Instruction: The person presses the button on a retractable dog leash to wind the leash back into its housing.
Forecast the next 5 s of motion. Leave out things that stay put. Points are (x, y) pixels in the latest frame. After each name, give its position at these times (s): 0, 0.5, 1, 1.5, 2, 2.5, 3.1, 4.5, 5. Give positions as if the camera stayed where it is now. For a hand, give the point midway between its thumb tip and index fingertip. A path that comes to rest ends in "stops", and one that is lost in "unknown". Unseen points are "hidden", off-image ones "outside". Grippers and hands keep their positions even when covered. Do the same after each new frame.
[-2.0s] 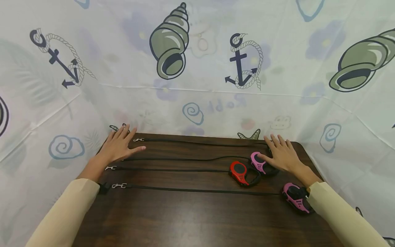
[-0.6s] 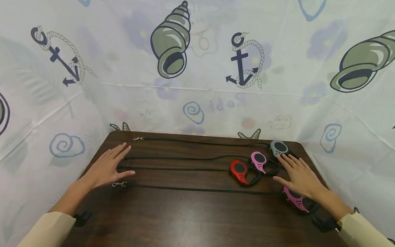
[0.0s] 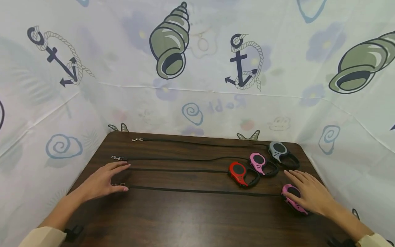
pink retractable dog leash: (294, 197) (294, 197) (294, 197) (294, 197) (295, 197) (296, 194) (296, 188) (295, 178) (294, 175)
left hand: (125, 177) (123, 183) (122, 185) (124, 186) (124, 185) (123, 183) (121, 179) (119, 163) (118, 161)
right hand: (278, 183) (286, 192) (289, 199) (290, 201) (290, 201) (291, 197) (293, 184) unknown

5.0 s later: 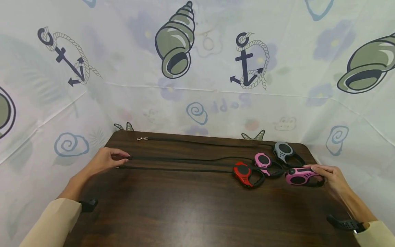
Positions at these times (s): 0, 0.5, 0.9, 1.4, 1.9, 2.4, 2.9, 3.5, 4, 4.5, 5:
pink retractable dog leash: (301, 176) (300, 175) (295, 174) (291, 174) (286, 172) (281, 172) (274, 172) (268, 168) (264, 166) (262, 174) (256, 178)
left hand: (123, 160) (125, 158) (127, 158) (130, 156) (132, 157) (135, 158) (139, 158) (145, 158) (150, 158) (152, 166) (155, 169)

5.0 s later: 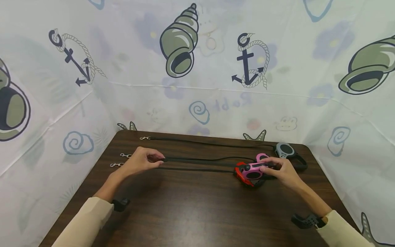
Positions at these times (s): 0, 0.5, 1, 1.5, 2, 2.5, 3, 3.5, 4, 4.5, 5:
pink retractable dog leash: (255, 172) (252, 167) (248, 166) (242, 169) (237, 170) (230, 171) (223, 172) (218, 172) (219, 174) (218, 180) (219, 183)
left hand: (158, 162) (166, 160) (171, 160) (176, 163) (181, 164) (184, 166) (190, 168) (196, 170) (200, 171) (201, 174) (201, 178)
right hand: (256, 165) (251, 161) (247, 161) (241, 163) (236, 164) (229, 165) (221, 166) (216, 167) (217, 168) (218, 171) (219, 174)

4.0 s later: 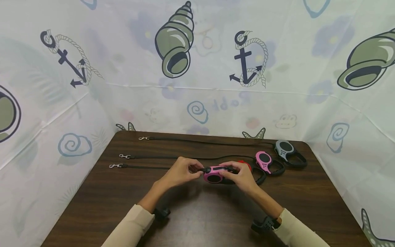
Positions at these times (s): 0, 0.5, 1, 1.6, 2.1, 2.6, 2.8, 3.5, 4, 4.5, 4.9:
pink retractable dog leash: (217, 175) (217, 181) (217, 184) (217, 189) stops
left hand: (197, 172) (199, 176) (199, 180) (198, 185) (197, 185) (194, 180) (189, 176) (163, 167) (143, 165) (129, 166) (124, 165)
right hand: (214, 169) (216, 172) (217, 175) (216, 180) (218, 182) (229, 177) (235, 177) (244, 177) stops

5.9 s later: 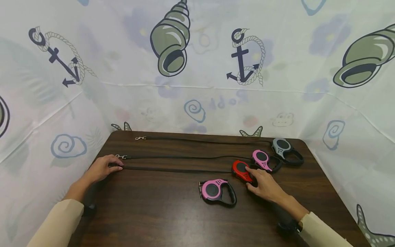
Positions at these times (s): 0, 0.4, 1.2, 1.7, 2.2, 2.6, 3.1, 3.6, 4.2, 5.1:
red retractable dog leash: (243, 171) (245, 171) (250, 169) (256, 170) (260, 169) (262, 167) (262, 166) (259, 165) (256, 166) (248, 165)
left hand: (118, 167) (117, 166) (117, 161) (118, 163) (121, 162) (122, 162) (122, 160) (126, 159) (135, 158) (147, 158)
right hand: (241, 176) (243, 176) (249, 166) (257, 161) (262, 158) (264, 157) (265, 156) (259, 158) (255, 159) (247, 159)

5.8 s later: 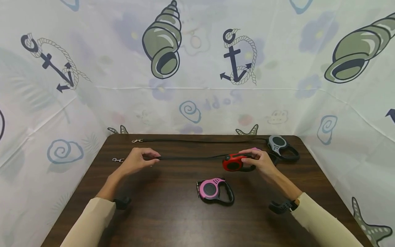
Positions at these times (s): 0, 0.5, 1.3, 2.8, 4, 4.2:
red retractable dog leash: (235, 163) (231, 162) (225, 162) (212, 167) stops
left hand: (154, 159) (161, 158) (172, 159) (191, 163) (194, 164) (194, 167)
right hand: (236, 156) (231, 155) (225, 155) (212, 159) stops

